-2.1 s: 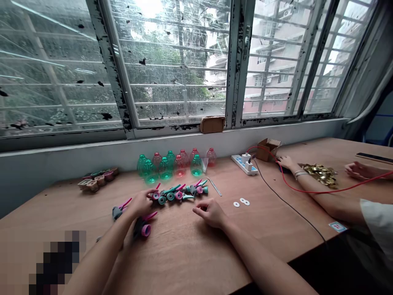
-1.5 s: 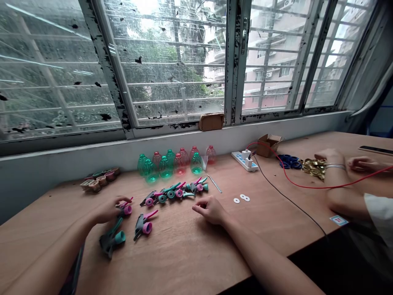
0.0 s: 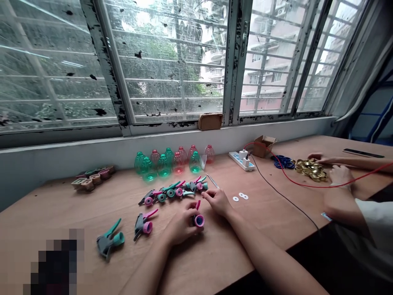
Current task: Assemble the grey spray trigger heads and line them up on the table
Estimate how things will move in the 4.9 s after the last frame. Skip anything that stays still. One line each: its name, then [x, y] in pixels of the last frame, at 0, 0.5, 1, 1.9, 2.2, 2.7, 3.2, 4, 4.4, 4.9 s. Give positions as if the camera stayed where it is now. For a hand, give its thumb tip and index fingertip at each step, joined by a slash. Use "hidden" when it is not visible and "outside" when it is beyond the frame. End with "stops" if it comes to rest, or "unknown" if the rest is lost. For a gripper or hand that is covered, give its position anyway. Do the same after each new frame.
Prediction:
grey spray head with pink trigger: [196, 220] [196, 220] [196, 220] [191, 214] stops
small white washer: [246, 197] [246, 197] [245, 197] [194, 210] [194, 210] [194, 211] [194, 211] [193, 212] [192, 210] [192, 209]
left hand: [201, 228]/[204, 222] [201, 229]/[202, 224] [201, 228]/[201, 223] [196, 219]/[199, 212] [195, 219]/[198, 212] [195, 218]/[195, 215] [195, 219]/[196, 215] [195, 216]/[196, 212] [195, 219]/[195, 215] [194, 216]/[196, 213]
right hand: [203, 192]/[205, 200] [241, 195]/[241, 195] [244, 202]/[242, 197] [193, 211]/[197, 208] [194, 211]/[195, 209] [195, 212]/[196, 211] [196, 214]/[199, 212] [192, 212]/[193, 211] stops

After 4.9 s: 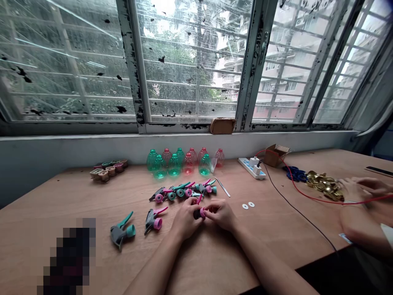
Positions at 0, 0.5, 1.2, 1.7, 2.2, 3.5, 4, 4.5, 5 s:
grey spray head with pink trigger: [200, 212] [199, 208] [153, 178] [149, 192] stops
grey spray head with pink trigger: [153, 221] [153, 221] [153, 221] [153, 221] [157, 218] [200, 213] stops
small white washer: [251, 204] [251, 204] [251, 204] [251, 204] [251, 204] [251, 204] [251, 204] [246, 204] [209, 194]
left hand: [203, 216]/[206, 213] [201, 211]/[204, 207] [159, 182]/[159, 177] [150, 197]/[156, 189] [159, 219]/[166, 212] [201, 220]/[207, 208] stops
right hand: [203, 212]/[203, 213] [206, 204]/[205, 207] [206, 201]/[205, 212] [205, 203]/[207, 216] [205, 203]/[207, 216] [222, 196]/[223, 199] [255, 208]/[249, 205] [247, 208]/[244, 207] [209, 195]/[208, 196]

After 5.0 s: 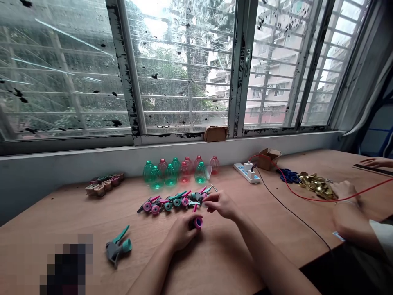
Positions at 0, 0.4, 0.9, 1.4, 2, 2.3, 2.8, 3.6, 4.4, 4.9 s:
small white washer: [204, 202] [199, 210] [198, 212] [199, 216] [198, 219] [198, 219] [199, 219] hidden hidden hidden
right hand: [204, 204]/[204, 204] [200, 210]/[201, 211] [199, 213]/[196, 210] [199, 214]/[197, 214] [198, 218]/[197, 219] [198, 219]/[197, 218] [198, 217]/[198, 216] [197, 220]/[200, 219] [198, 221]/[197, 221] [198, 220]/[197, 222]

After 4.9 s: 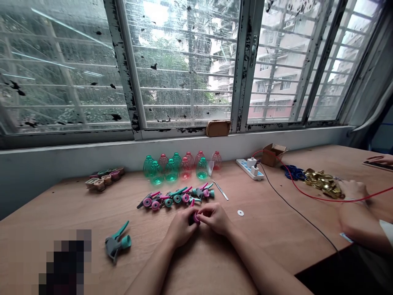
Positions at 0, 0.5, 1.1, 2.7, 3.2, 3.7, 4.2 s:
grey spray head with pink trigger: [195, 217] [194, 215] [196, 216] [137, 206] stops
grey spray head with teal trigger: [117, 244] [117, 244] [117, 244] [117, 244] [158, 236] [201, 225] [198, 225]
right hand: [198, 216]/[197, 218] [197, 218]/[196, 219] [200, 209]/[201, 213] [209, 207]/[199, 204] [208, 208]/[199, 207] [209, 206]/[201, 205] [218, 205]/[218, 205]

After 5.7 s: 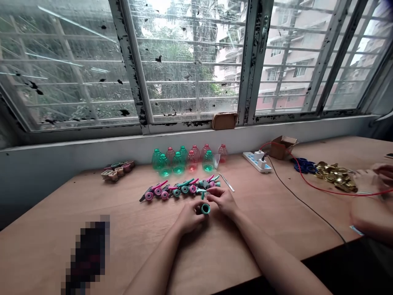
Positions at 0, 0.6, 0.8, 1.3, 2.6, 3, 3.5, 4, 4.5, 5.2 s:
small white washer: [208, 194] [208, 193] [208, 193] [208, 196] [204, 207] [204, 208] hidden hidden hidden hidden
right hand: [207, 197]/[206, 192] [209, 193]/[210, 193] [208, 193]/[209, 191] [208, 196]/[209, 197] [204, 207]/[205, 205] [204, 207]/[206, 206] stops

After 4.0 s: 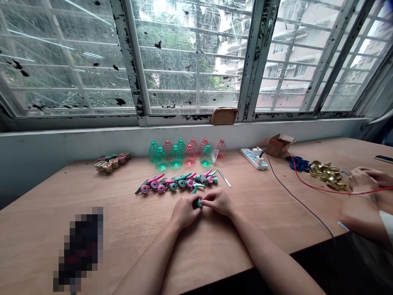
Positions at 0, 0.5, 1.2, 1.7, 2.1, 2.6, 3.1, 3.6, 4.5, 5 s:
grey spray head with teal trigger: [198, 202] [197, 202] [197, 203] [197, 202] [197, 202] [197, 202] [197, 201] [165, 196] [149, 206] [149, 206]
left hand: [199, 208]/[206, 200] [199, 208]/[207, 200] [199, 207]/[207, 200] [199, 207]/[205, 200] [199, 207]/[205, 200] [199, 206]/[205, 202] [197, 206]/[204, 197] [175, 199]/[168, 207] [198, 209]/[200, 201] [197, 209]/[200, 201]
right hand: [201, 202]/[201, 203] [200, 203]/[200, 203] [201, 202]/[200, 202] [202, 201]/[201, 202] [202, 203]/[201, 204] [202, 202]/[199, 204] [201, 197]/[201, 199] [206, 188]/[207, 194] [201, 200]/[200, 199] [211, 196]/[204, 197]

